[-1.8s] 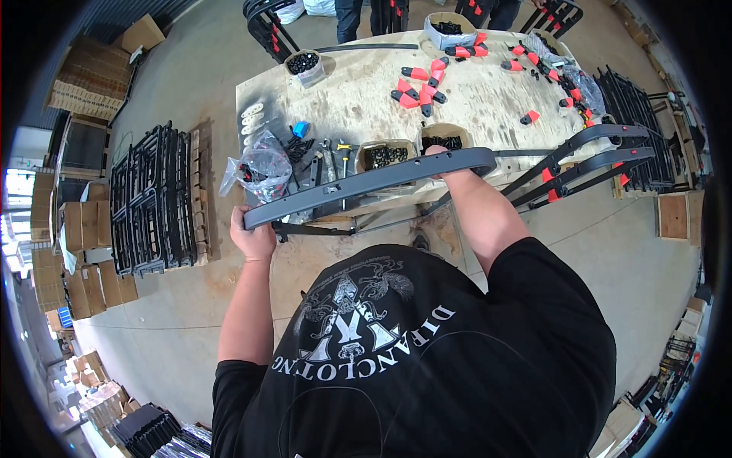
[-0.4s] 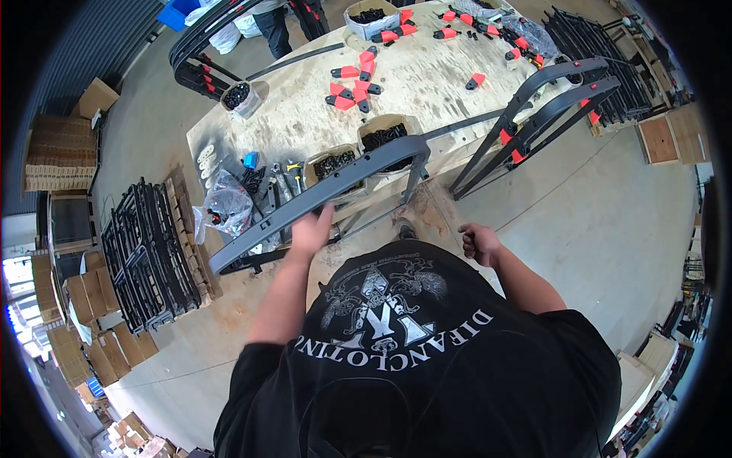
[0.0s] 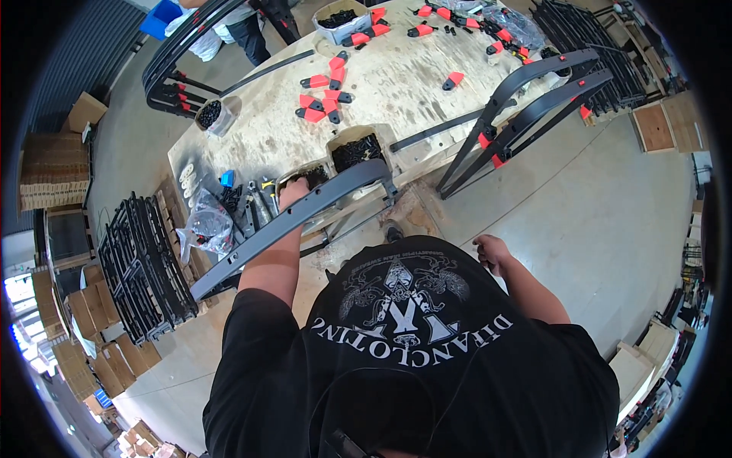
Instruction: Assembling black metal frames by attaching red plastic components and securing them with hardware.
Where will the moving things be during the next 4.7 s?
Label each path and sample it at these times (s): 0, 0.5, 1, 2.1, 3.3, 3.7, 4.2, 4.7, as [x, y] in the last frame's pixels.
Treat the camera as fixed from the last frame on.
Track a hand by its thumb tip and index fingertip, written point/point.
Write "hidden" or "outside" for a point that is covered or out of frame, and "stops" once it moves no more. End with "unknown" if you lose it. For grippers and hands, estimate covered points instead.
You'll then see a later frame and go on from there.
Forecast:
handful of black bolts and nuts: hidden hidden hidden hidden [299, 190] [369, 219] [426, 236] [452, 222]
left hand: [309, 192]/[303, 187] [310, 195]/[305, 192] [308, 193]/[304, 188] [311, 195]/[306, 191] [313, 191]/[310, 188] [370, 229]/[367, 218] [241, 324]/[234, 314] [293, 136]/[299, 120]
right hand: [477, 242]/[474, 243] [484, 235]/[483, 238] [491, 231]/[490, 234] [488, 234]/[488, 236] [467, 223]/[467, 225] [372, 203]/[366, 214] [423, 223]/[421, 229] [450, 208]/[445, 212]

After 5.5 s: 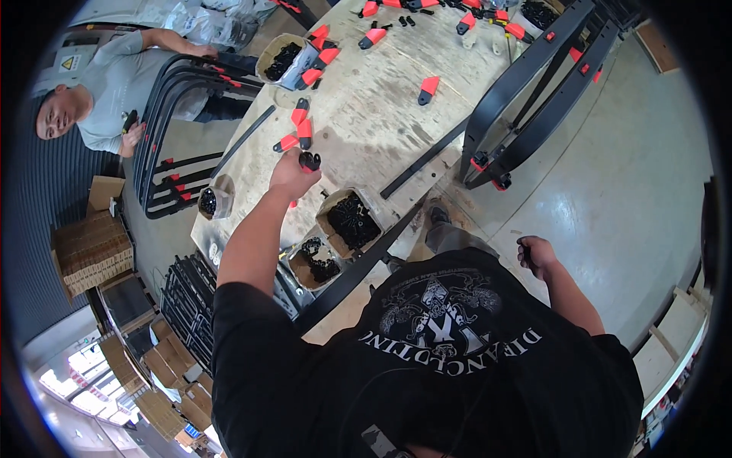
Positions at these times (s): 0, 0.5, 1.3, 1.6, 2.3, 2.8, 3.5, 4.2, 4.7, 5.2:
red and black plastic connector: [307, 161] [237, 367] [318, 328] [335, 318] [382, 309] [383, 300] [403, 258] [400, 258] [398, 256] [390, 262]
red and black plastic connector: [315, 163] [264, 368] [327, 258] stops
handful of black bolts and nuts: [526, 254] [490, 250] [486, 295] [463, 289] [415, 299] [421, 287] hidden hidden hidden [413, 270]
left hand: [315, 173]/[304, 158] [266, 385]/[271, 340] [309, 282]/[307, 278] [333, 305]/[334, 303] [399, 305]/[397, 302] [387, 287]/[387, 286] [404, 254]/[402, 247] [400, 254]/[399, 245] [400, 258]/[398, 250] [406, 282]/[393, 271]
right hand: [523, 241]/[519, 243] [486, 238]/[484, 243] [479, 280]/[476, 284] [456, 273]/[449, 280] [391, 280]/[400, 300] [401, 283]/[406, 291] [400, 236]/[408, 242] [395, 237]/[407, 247] [386, 241]/[404, 250] [399, 233]/[391, 269]

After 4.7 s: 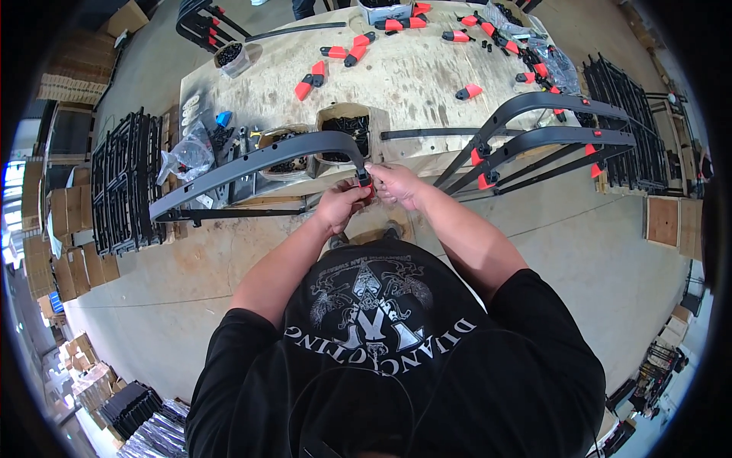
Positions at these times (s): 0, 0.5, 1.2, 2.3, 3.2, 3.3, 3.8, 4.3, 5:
left hand: [367, 189]/[368, 184] [367, 204]/[361, 187] [363, 205]/[359, 193] [351, 175]/[353, 183] [353, 176]/[352, 180] [353, 174]/[353, 180] stops
right hand: [368, 165]/[377, 182] [390, 158]/[361, 186] [367, 191]/[365, 198] [368, 177]/[377, 174] stops

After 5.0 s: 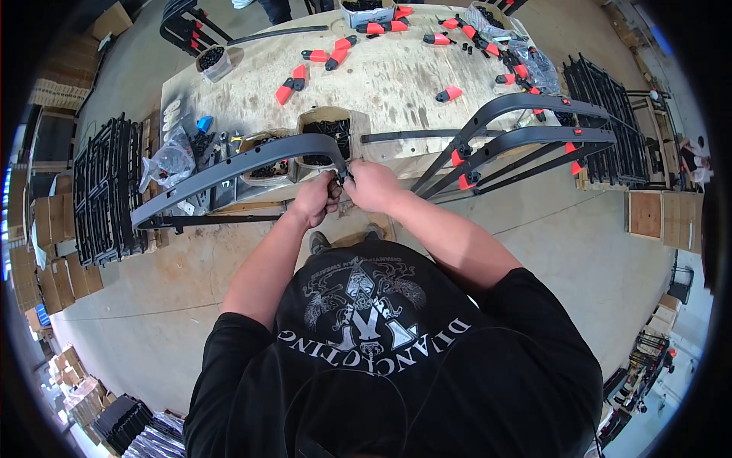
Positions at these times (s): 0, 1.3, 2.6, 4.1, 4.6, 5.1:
red and black plastic connector: hidden hidden hidden hidden [272, 199] [209, 261]
handful of black bolts and nuts: hidden hidden hidden [425, 241] [318, 247] [208, 251]
left hand: [333, 173]/[330, 186] [334, 182]/[333, 182] [328, 171]/[332, 183] [273, 150]/[264, 150] [275, 191]/[277, 190] [209, 261]/[211, 243]
right hand: [349, 182]/[356, 175] [349, 181]/[356, 175] [349, 181]/[356, 175] [422, 224]/[418, 231] [338, 211]/[336, 217] [217, 239]/[212, 245]

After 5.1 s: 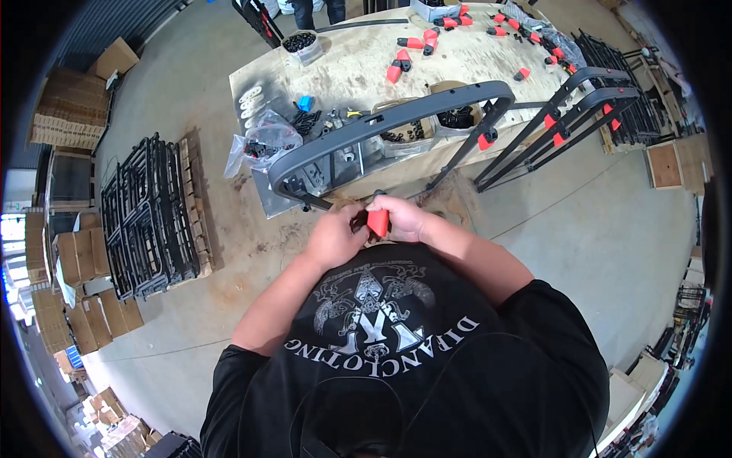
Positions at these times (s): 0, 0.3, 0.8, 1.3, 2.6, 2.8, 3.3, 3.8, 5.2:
red and black plastic connector: [377, 222] [346, 234] [322, 227] [313, 221] [302, 211] [302, 211] [302, 211] [311, 209] [311, 209]
handful of black bolts and nuts: [359, 220] [336, 231] hidden hidden [333, 220] [322, 225] [332, 234] hidden hidden
left hand: [368, 227]/[366, 208] [341, 241]/[335, 228] [297, 217]/[298, 218] [295, 213]/[297, 215] [314, 229]/[312, 220] [321, 233]/[319, 221] [314, 228]/[317, 221] [304, 211]/[301, 215] [303, 211]/[303, 217]
right hand: [370, 204]/[358, 215] [343, 218]/[333, 230] [315, 236]/[322, 229] [312, 228]/[314, 221] [333, 193]/[323, 206] [328, 191]/[311, 212] [323, 221]/[322, 224] [319, 204]/[317, 205] [314, 196]/[316, 205]

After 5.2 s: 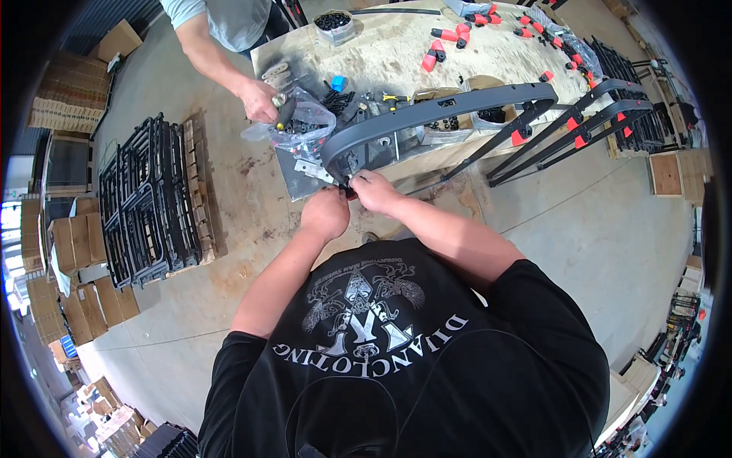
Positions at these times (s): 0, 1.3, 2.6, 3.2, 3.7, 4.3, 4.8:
yellow T-handle hex key: [390, 101] [390, 101] [371, 199] [321, 193] [335, 193] [336, 191] [337, 187]
metal ratchet wrench: hidden hidden [410, 186] [418, 189] [441, 208] [440, 208] [421, 209]
left hand: [341, 193]/[338, 200] [343, 192]/[335, 199] [396, 192]/[389, 176] [315, 196]/[318, 200] [325, 192]/[325, 198] [322, 193]/[323, 190] [328, 190]/[317, 187]
right hand: [352, 178]/[351, 188] [382, 138]/[389, 130] [415, 203]/[413, 198] [413, 205]/[417, 211] [437, 224]/[441, 228] [434, 225]/[443, 230] [419, 226]/[426, 226]

